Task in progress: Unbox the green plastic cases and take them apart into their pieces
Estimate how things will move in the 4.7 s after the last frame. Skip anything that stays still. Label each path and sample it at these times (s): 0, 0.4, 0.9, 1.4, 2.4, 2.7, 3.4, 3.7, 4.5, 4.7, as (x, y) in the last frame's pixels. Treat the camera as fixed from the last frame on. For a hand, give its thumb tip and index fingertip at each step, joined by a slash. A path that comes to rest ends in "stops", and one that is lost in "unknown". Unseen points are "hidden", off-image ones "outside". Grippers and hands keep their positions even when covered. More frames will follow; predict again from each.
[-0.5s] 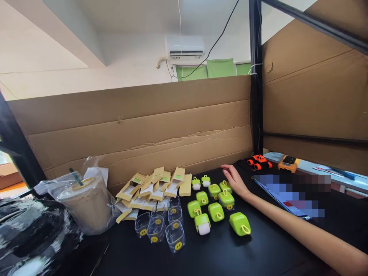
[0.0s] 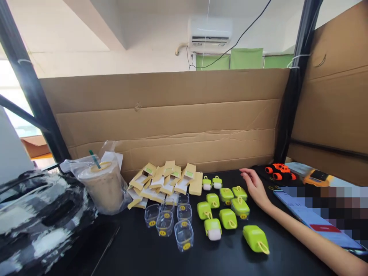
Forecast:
green case with white insert: (240, 205) (240, 205) (240, 205) (216, 199) (239, 207) (237, 204) stops
green case with white insert: (227, 195) (227, 195) (227, 195) (227, 195) (227, 195) (227, 195) (208, 183) (190, 193) (232, 177) (226, 182)
clear plastic cover: (242, 214) (242, 214) (243, 214) (213, 210) (146, 243) stops
clear plastic cover: (227, 202) (227, 202) (227, 202) (227, 202) (227, 202) (227, 202) (210, 191) (185, 199) (163, 243) (164, 241)
right hand: (239, 172)/(239, 167) (232, 181)/(231, 183) (242, 202)/(240, 200) (219, 192)/(219, 193) (240, 202)/(239, 202) (253, 212)/(246, 205) (210, 176)/(210, 177) (197, 182)/(197, 183) (232, 172)/(234, 173) (224, 178)/(225, 179)

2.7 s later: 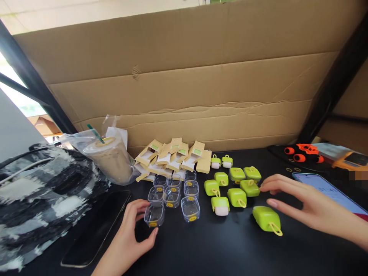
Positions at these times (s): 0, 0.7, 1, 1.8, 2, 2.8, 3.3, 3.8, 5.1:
green case with white insert: (237, 174) (219, 164) (197, 175) (246, 158) (238, 163) (233, 173) stops
green case with white insert: (252, 173) (252, 173) (252, 173) (252, 173) (252, 173) (253, 164) (222, 198) (252, 158) (243, 164)
clear plastic cover: (237, 180) (219, 173) (190, 182) (169, 217) (170, 214) stops
clear plastic cover: (253, 179) (253, 179) (253, 179) (253, 179) (253, 179) (253, 170) (215, 204) (138, 181) (146, 187)
left hand: (150, 223)/(148, 207) (210, 183)/(207, 164) (198, 189)/(196, 165) (161, 225)/(169, 206) (161, 223)/(170, 204) (197, 192)/(200, 180) (232, 217)/(227, 183) (144, 186)/(143, 167) (221, 216)/(226, 208)
right hand: (267, 196)/(260, 188) (221, 157)/(220, 158) (206, 164)/(205, 165) (247, 152)/(248, 154) (235, 158)/(236, 159) (252, 160)/(254, 161) (225, 190)/(223, 191) (257, 153)/(256, 152) (248, 155)/(246, 153)

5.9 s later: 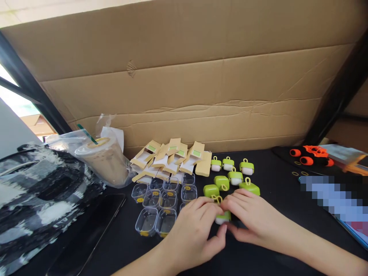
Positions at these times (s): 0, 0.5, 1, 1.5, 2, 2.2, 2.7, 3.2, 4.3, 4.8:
green case shell: (223, 215) (223, 209) (224, 216) (220, 219) (224, 222) (223, 220) (223, 222) (234, 231) (244, 168) (237, 175)
white roller insert: (221, 222) (225, 224) (223, 230) (217, 231) (223, 235) (221, 233) (220, 234) (228, 255) (204, 179) (207, 179)
yellow loop strap: (217, 200) (227, 197) (222, 200) (217, 203) hidden hidden hidden hidden hidden hidden
left hand: (221, 226)/(226, 216) (223, 207)/(221, 201) (223, 215)/(219, 211) (239, 239)/(223, 204) (244, 238)/(225, 195) (243, 237)/(223, 193) (243, 255)/(215, 190) outside/(220, 202) (202, 181)/(206, 179) (204, 175)/(213, 175)
right hand: (229, 216)/(225, 214) (233, 220)/(230, 215) (236, 231)/(218, 204) (244, 232)/(213, 213) (248, 234)/(216, 215) (246, 232)/(216, 212) (240, 235)/(218, 213) (246, 247)/(221, 213) (247, 179)/(243, 160) (239, 186)/(235, 165)

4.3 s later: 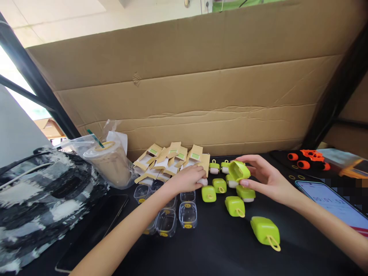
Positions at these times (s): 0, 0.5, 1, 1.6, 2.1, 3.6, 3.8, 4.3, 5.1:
green case shell: (239, 171) (232, 178) (215, 201) (213, 212) (216, 218) (261, 160) (267, 162) (264, 156) (263, 178)
yellow loop strap: hidden hidden (225, 199) (222, 208) (224, 213) (234, 191) (270, 193) (279, 204) (273, 200)
left hand: (201, 184)/(204, 182) (202, 178)/(211, 178) (222, 204)/(223, 202) (220, 216)/(214, 209) (222, 225)/(219, 219) (236, 195)/(235, 194) (272, 192)/(267, 192) (279, 199)/(272, 194) (208, 204)/(214, 192)
right hand: (241, 182)/(237, 163) (233, 188)/(230, 168) (225, 214)/(218, 193) (224, 213)/(224, 212) (225, 218)/(232, 225) (258, 165)/(265, 153) (263, 165)/(271, 162) (262, 161)/(267, 160) (259, 178)/(266, 180)

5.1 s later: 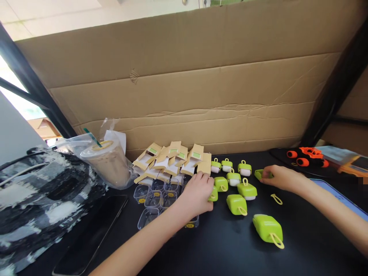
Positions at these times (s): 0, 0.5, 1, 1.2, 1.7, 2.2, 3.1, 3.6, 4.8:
green case shell: (213, 194) (219, 200) (223, 213) (224, 217) (225, 222) (230, 219) (239, 182) (226, 196) (219, 212)
white roller insert: hidden (217, 211) (221, 226) (222, 231) (221, 233) (223, 231) (206, 191) hidden (203, 188)
yellow loop strap: hidden (216, 188) (222, 199) (224, 203) (227, 205) (231, 197) (238, 183) hidden (228, 211)
left hand: (209, 203)/(216, 191) (220, 189)/(223, 202) (237, 237)/(228, 190) (239, 242)/(232, 193) (234, 252)/(227, 188) (236, 260)/(213, 185) (205, 196)/(211, 190) (221, 202)/(222, 206) (222, 220)/(221, 218)
right hand: (259, 176)/(266, 178) (232, 212)/(220, 193) (244, 223)/(223, 211) (243, 224)/(221, 212) (243, 230)/(219, 214) (236, 230)/(219, 209) (239, 192)/(239, 174) (233, 205)/(225, 188) (234, 214)/(227, 218)

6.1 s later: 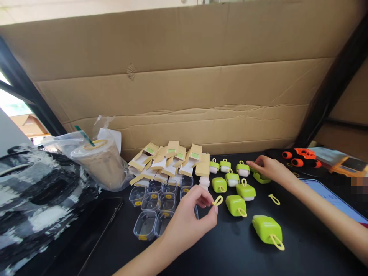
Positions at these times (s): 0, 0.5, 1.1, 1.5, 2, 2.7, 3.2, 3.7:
green case with white insert: (236, 205) (236, 205) (236, 205) (236, 204) (230, 201) (222, 208) (222, 219) (222, 221)
yellow loop strap: (218, 201) (239, 207) (284, 200) (283, 199) stops
left hand: (214, 209)/(213, 208) (223, 216)/(224, 210) (218, 216)/(223, 219) (216, 212)/(221, 211) (217, 196)/(225, 207) (232, 214)/(221, 206) (241, 247)/(227, 203) (238, 252)/(221, 194)
right hand: (247, 163)/(254, 165) (242, 206)/(248, 211) (276, 193)/(302, 202) (240, 207)/(235, 199) (244, 212)/(230, 193) (236, 224)/(226, 201) (245, 231)/(220, 220) (246, 234)/(222, 225)

